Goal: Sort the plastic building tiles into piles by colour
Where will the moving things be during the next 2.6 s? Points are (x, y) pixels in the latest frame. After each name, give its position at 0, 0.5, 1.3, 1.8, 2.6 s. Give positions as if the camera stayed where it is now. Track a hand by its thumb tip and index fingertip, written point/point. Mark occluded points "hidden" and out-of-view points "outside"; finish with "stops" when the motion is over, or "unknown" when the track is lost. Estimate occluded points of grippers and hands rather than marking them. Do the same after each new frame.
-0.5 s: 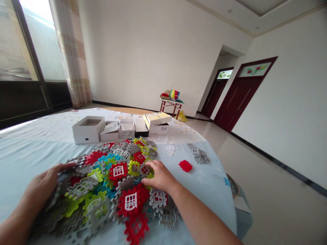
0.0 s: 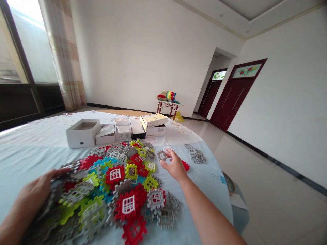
grey four-pane tile: (163, 156) (198, 154) (198, 155) hidden hidden
small white window piece: (151, 166) (151, 166) (151, 167) (164, 159) hidden
right hand: (161, 162)/(165, 150) (196, 153)/(202, 148) (154, 173)/(149, 168) (165, 159)/(163, 157) (155, 167)/(153, 162)

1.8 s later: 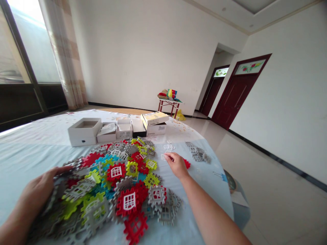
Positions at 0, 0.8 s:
right hand: (166, 157)/(163, 155) (156, 164)/(154, 160)

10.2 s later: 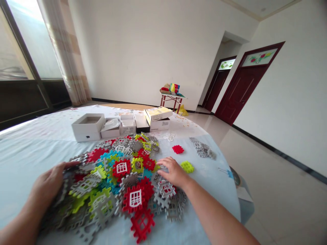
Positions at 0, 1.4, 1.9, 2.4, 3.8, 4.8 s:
right hand: (159, 172)/(156, 166) (144, 179)/(143, 175) (151, 168)/(153, 162) (132, 160)/(138, 157) (141, 174)/(139, 159) (151, 164)/(153, 161)

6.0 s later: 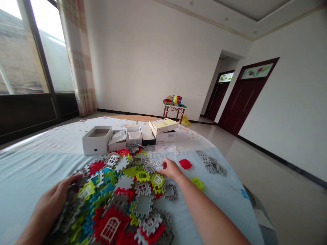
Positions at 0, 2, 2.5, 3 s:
right hand: (158, 172)/(162, 168) (180, 155)/(179, 151) (186, 164)/(184, 162) (168, 176)/(166, 172)

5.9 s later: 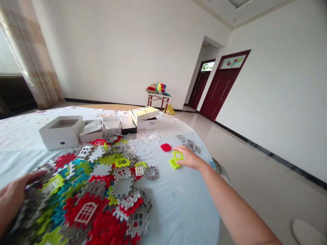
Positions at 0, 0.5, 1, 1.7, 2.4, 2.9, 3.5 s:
lime green frame tile: (178, 156) (175, 162) stops
right hand: (178, 162)/(172, 149) (175, 161)/(169, 154) (143, 187)/(139, 179) (142, 184)/(140, 180) (134, 184)/(128, 182) (120, 195)/(125, 193) (119, 199)/(116, 187)

